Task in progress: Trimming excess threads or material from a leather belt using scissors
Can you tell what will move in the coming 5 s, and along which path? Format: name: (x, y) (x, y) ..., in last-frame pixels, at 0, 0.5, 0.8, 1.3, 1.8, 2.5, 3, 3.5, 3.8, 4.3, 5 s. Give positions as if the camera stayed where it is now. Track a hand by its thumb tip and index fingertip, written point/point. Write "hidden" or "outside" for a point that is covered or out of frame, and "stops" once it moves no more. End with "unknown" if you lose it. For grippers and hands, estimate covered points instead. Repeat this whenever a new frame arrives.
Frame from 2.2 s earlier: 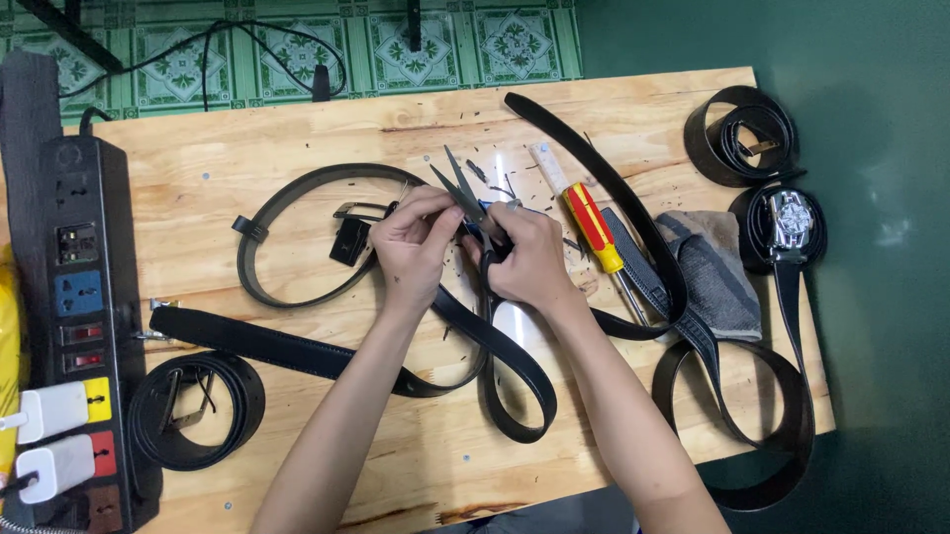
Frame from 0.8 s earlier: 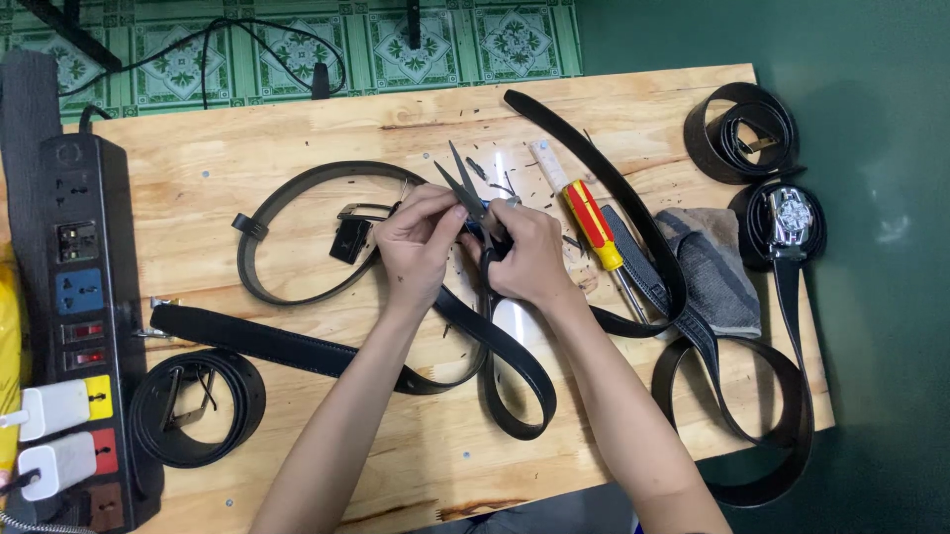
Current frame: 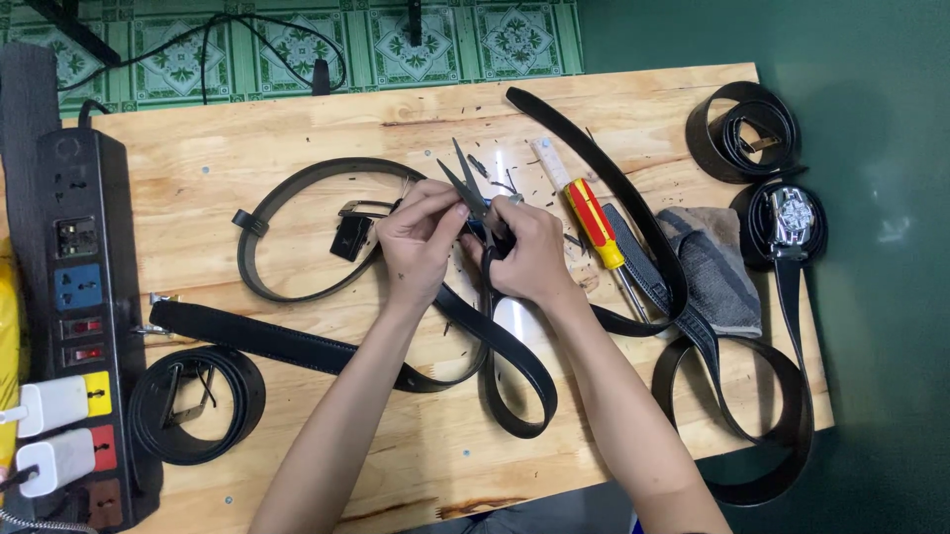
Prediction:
black-handled scissors: (481, 211) (480, 211) (478, 210) (480, 210) (478, 211) (504, 207) (508, 202) (501, 206) (489, 211) (484, 213) (481, 215)
right hand: (462, 242)/(496, 236) (465, 238)/(495, 238) (460, 242)/(495, 237) (462, 241)/(497, 238) (462, 242)/(497, 236) (461, 226)/(500, 232) (467, 222)/(499, 234) (465, 229)/(489, 231) (463, 240)/(496, 240) (464, 242)/(498, 243) (467, 248)/(500, 242)

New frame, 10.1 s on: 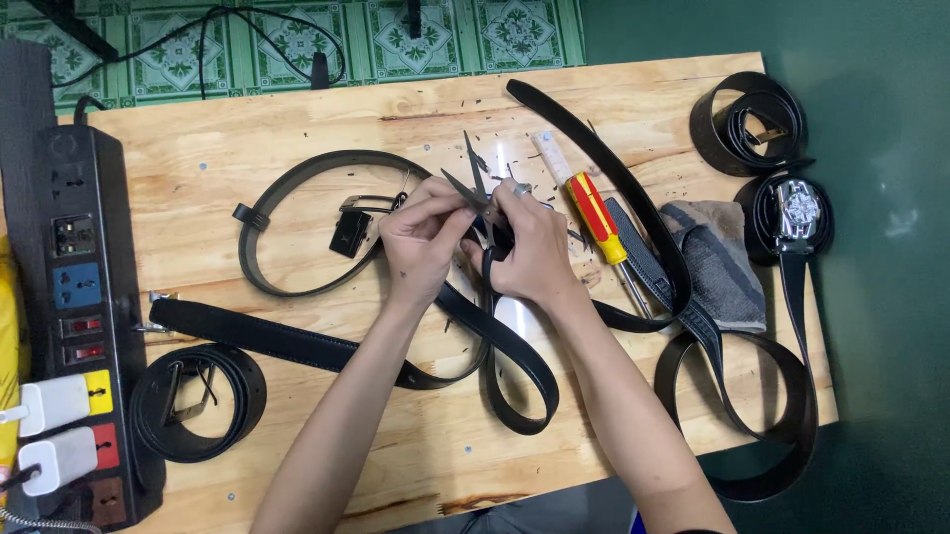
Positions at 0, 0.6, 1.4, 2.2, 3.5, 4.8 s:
black-handled scissors: (484, 208) (484, 209) (482, 207) (481, 203) (506, 193) (495, 200)
left hand: (476, 208)/(472, 195) (474, 208)/(471, 196) (473, 207)/(470, 199) (472, 202)/(468, 194) (468, 198)/(464, 177) (464, 195)/(462, 186)
right hand: (463, 252)/(499, 226) (462, 251)/(497, 225) (466, 242)/(499, 231) (463, 234)/(498, 233) (467, 221)/(506, 224) (463, 232)/(504, 229)

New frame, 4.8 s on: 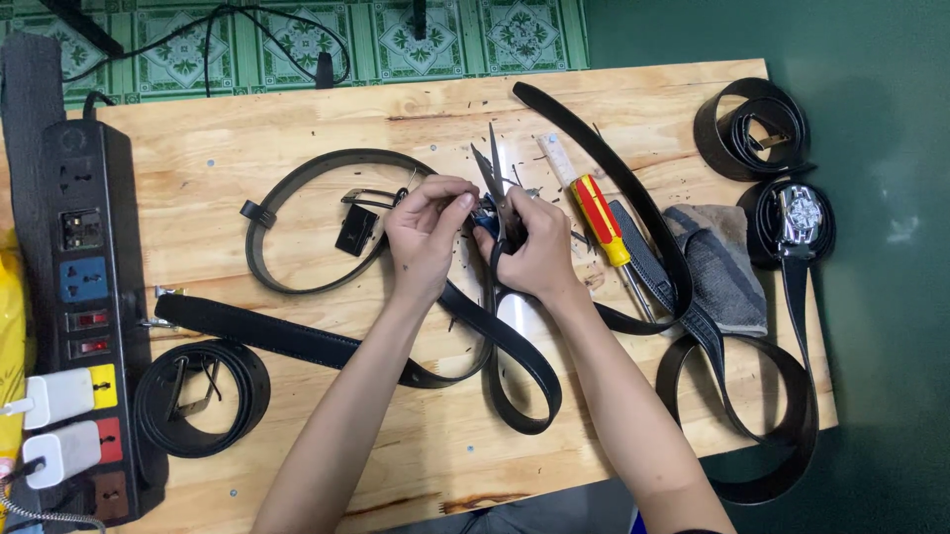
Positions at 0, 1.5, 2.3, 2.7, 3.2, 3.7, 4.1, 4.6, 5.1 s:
right hand: (469, 232)/(509, 230) (470, 246)/(507, 235) stops

